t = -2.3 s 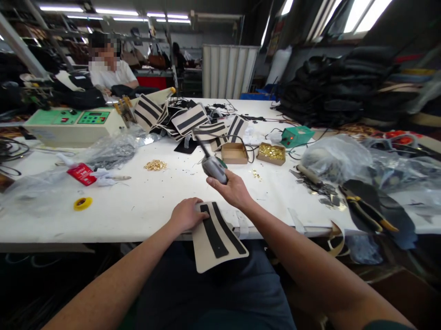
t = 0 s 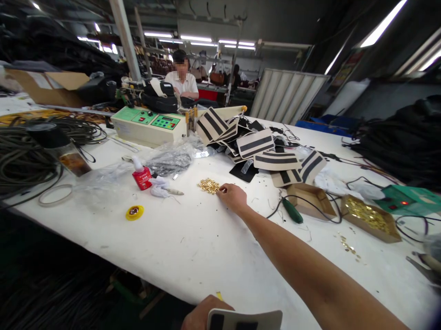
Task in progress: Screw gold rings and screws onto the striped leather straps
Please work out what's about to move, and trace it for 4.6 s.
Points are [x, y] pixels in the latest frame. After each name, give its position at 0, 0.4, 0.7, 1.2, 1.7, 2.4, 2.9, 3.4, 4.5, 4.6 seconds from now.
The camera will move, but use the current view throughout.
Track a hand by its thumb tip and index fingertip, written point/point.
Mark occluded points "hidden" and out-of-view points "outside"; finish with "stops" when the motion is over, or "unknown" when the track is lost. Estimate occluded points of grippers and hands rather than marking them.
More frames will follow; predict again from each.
gold ring fitting: [218, 191] [226, 216] outside hidden outside outside hidden hidden hidden hidden
right hand: [219, 192]/[220, 192] [227, 212]/[225, 217] outside unknown

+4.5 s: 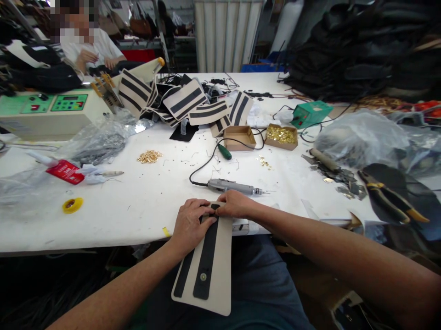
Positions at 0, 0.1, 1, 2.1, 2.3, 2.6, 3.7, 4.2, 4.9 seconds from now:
striped leather panel with wrapped handle: [206, 259] [209, 259] [216, 236] [215, 239] stops
right hand: [218, 213]/[220, 212] [218, 213]/[219, 208] [280, 172]/[277, 170] [271, 172]/[271, 173] [271, 172]/[271, 172] [274, 173]/[274, 178] [277, 175]/[276, 178] [280, 171]/[278, 176] [281, 170]/[279, 173]

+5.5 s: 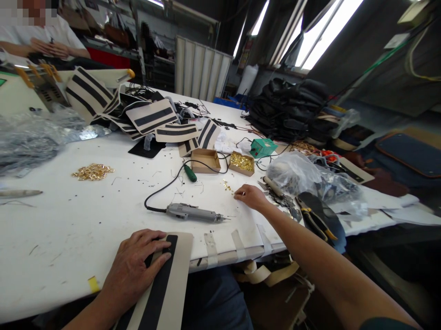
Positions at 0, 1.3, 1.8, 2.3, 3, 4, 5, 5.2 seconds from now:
striped leather panel with wrapped handle: [161, 286] [147, 324] [144, 325] [143, 326] [145, 323] [148, 319] [146, 326] [145, 326]
gray electric screwdriver: [194, 214] [194, 214] [194, 214] [194, 214] [194, 214] [196, 195] [187, 211] [188, 212]
small gold screw: [235, 193] hidden hidden hidden [165, 237] [166, 246] stops
right hand: [236, 196]/[235, 196] [168, 247]/[168, 252] [167, 247]/[165, 251] [168, 246]/[167, 250] [167, 246]/[169, 247] [188, 201]/[184, 199] [139, 235]/[157, 229] [139, 236]/[156, 231]

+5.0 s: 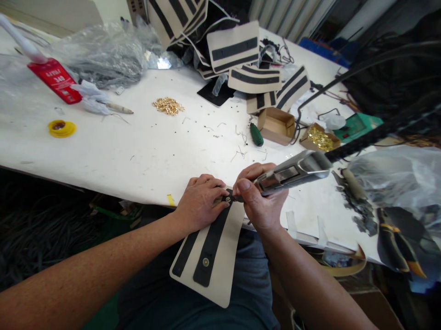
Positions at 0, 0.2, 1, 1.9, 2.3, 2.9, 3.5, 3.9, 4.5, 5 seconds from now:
striped leather panel with wrapped handle: [209, 250] [209, 250] [209, 250] [211, 241] [222, 242] [257, 279] [224, 264] [212, 230] [217, 249] [223, 255]
gray electric screwdriver: [288, 175] [288, 176] [281, 170] [291, 161] [261, 169] [265, 182] stops
gold ring fitting: hidden hidden hidden hidden hidden hidden [249, 302] [240, 266] [235, 283] [241, 288]
left hand: [228, 202]/[228, 196] [228, 202]/[229, 195] [228, 202]/[228, 197] [228, 203]/[224, 182] [229, 203]/[224, 178] [241, 283]/[230, 266] [223, 275]/[225, 248] [231, 270]/[229, 257] [219, 257]/[223, 248] [225, 261]/[227, 247]
right hand: [239, 180]/[248, 182] [237, 181]/[247, 183] [235, 176]/[243, 180] [254, 167]/[254, 172] [256, 177]/[258, 165] [291, 246]/[283, 250] outside/[257, 296] [238, 269]/[248, 272] [239, 295]/[233, 277] [249, 307]/[241, 297]

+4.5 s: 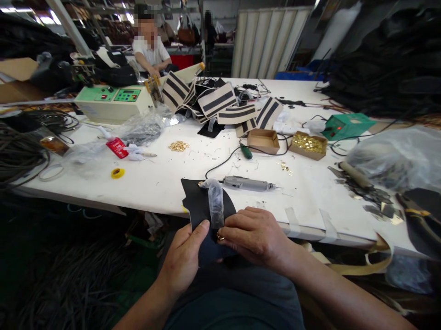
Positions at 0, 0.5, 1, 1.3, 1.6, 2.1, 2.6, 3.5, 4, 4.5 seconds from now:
striped leather panel with wrapped handle: [209, 220] [210, 220] [222, 219] [215, 227] [217, 224] [213, 221] [214, 240] [230, 243] [255, 246] [261, 248]
gold ring fitting: [220, 237] [221, 234] [230, 246] [227, 261] [226, 264] [223, 269] [220, 276] hidden hidden hidden
left hand: [209, 222]/[217, 226] [211, 221]/[219, 223] [216, 231]/[225, 226] [197, 202]/[203, 192] [212, 209]/[215, 202] [208, 215]/[217, 207] [207, 213]/[216, 207] [217, 215]/[224, 209] [247, 226]/[239, 213] [259, 230]/[249, 217]
right hand: [222, 242]/[221, 236] [226, 244]/[222, 239] [242, 220]/[239, 213] [238, 238]/[236, 242] [243, 215]/[245, 206] [223, 209]/[218, 202] [223, 211]/[217, 209] [246, 192]/[243, 184] [268, 224]/[273, 202] [268, 227]/[270, 225]

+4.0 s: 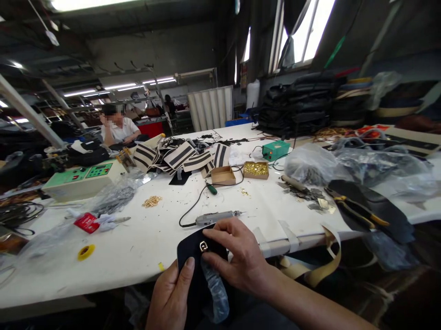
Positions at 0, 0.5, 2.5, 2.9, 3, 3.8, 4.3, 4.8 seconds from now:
red glue bottle: [87, 223] [87, 223] [87, 223] [87, 223] [87, 223] [87, 216] [82, 224] [119, 244]
right hand: [207, 251]/[205, 233] [208, 254]/[209, 252] [170, 213]/[171, 211] [140, 204]/[143, 194] [137, 203]/[142, 195] [84, 217]/[80, 208] [65, 224]/[74, 219] [108, 250]/[110, 244]

